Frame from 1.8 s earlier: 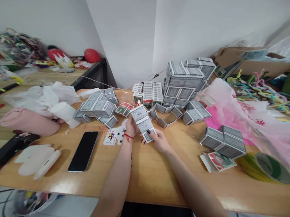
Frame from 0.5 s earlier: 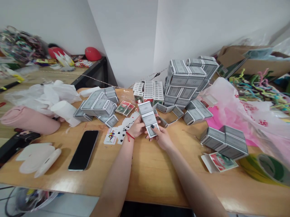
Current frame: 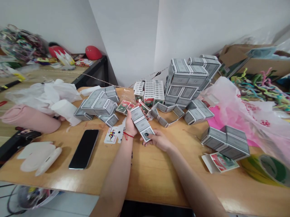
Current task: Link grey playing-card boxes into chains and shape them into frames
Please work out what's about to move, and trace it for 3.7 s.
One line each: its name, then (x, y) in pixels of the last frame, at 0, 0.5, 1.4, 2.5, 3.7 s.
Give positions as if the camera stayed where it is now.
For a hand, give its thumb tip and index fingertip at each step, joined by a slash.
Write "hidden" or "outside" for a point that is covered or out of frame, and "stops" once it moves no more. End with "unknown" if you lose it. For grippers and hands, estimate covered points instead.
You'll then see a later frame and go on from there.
left hand: (129, 108)/(141, 105) (130, 108)/(144, 107) (127, 109)/(140, 107) (129, 110)/(143, 108) (138, 110)/(143, 112)
right hand: (147, 135)/(144, 136) (149, 129)/(148, 133) (147, 134)/(145, 136) (147, 133)/(148, 136) (161, 126)/(157, 121)

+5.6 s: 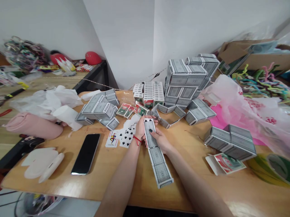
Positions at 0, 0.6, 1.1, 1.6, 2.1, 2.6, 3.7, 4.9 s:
left hand: (144, 115)/(151, 119) (147, 117)/(152, 119) (144, 114)/(152, 114) (147, 116)/(154, 114) (150, 118)/(155, 117) (149, 116)/(157, 116) (150, 117)/(156, 118) (152, 125)/(152, 119)
right hand: (149, 131)/(150, 130) (150, 131)/(150, 131) (155, 126)/(146, 130) (156, 124)/(147, 132) (156, 125)/(148, 133) (157, 124)/(149, 131) (158, 124)/(149, 130) (155, 126)/(156, 119)

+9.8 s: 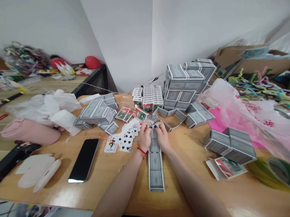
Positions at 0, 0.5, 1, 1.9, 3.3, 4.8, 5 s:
grey playing-card chain strip: (155, 159) (154, 160) (155, 160) (155, 156) (146, 156) (146, 161) (146, 161)
left hand: (150, 128)/(151, 127) (149, 129)/(151, 130) (149, 129)/(151, 130) (151, 127)/(152, 129) (150, 128)/(150, 130) (153, 130)/(150, 134) (152, 130)/(149, 134)
right hand: (156, 127)/(156, 127) (156, 129)/(155, 128) (156, 126)/(155, 128) (158, 126)/(157, 128) (157, 130)/(155, 131) stops

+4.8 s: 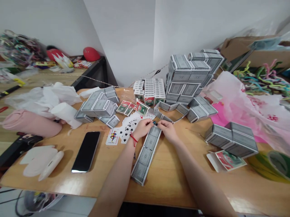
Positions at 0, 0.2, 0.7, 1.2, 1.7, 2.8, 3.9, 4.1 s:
grey playing-card chain strip: (147, 153) (147, 153) (146, 151) (161, 154) (161, 152) (155, 150) (156, 129) (152, 128)
left hand: (154, 124)/(151, 128) (153, 124)/(150, 128) (152, 122)/(150, 126) (153, 124)/(154, 126) (152, 124)/(153, 125) (152, 124)/(155, 119) (137, 114)/(136, 111) (132, 114)/(133, 109)

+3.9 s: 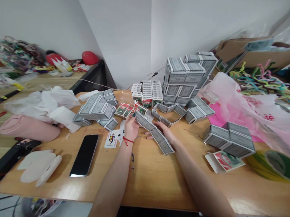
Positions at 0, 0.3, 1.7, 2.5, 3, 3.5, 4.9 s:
grey playing-card chain strip: (155, 131) (150, 130) (151, 136) (154, 126) (154, 129) (155, 131) (150, 128)
left hand: (135, 116)/(134, 113) (130, 116)/(131, 111) (133, 113)/(136, 111) (135, 123)/(140, 113) (125, 123)/(143, 114) (146, 129)/(152, 119) (145, 121)/(141, 111)
right hand: (157, 122)/(149, 123) (153, 127)/(145, 132) (150, 128)/(142, 134) (157, 122)/(151, 125) (157, 123)/(151, 129) (155, 125)/(148, 133) (153, 130)/(156, 117)

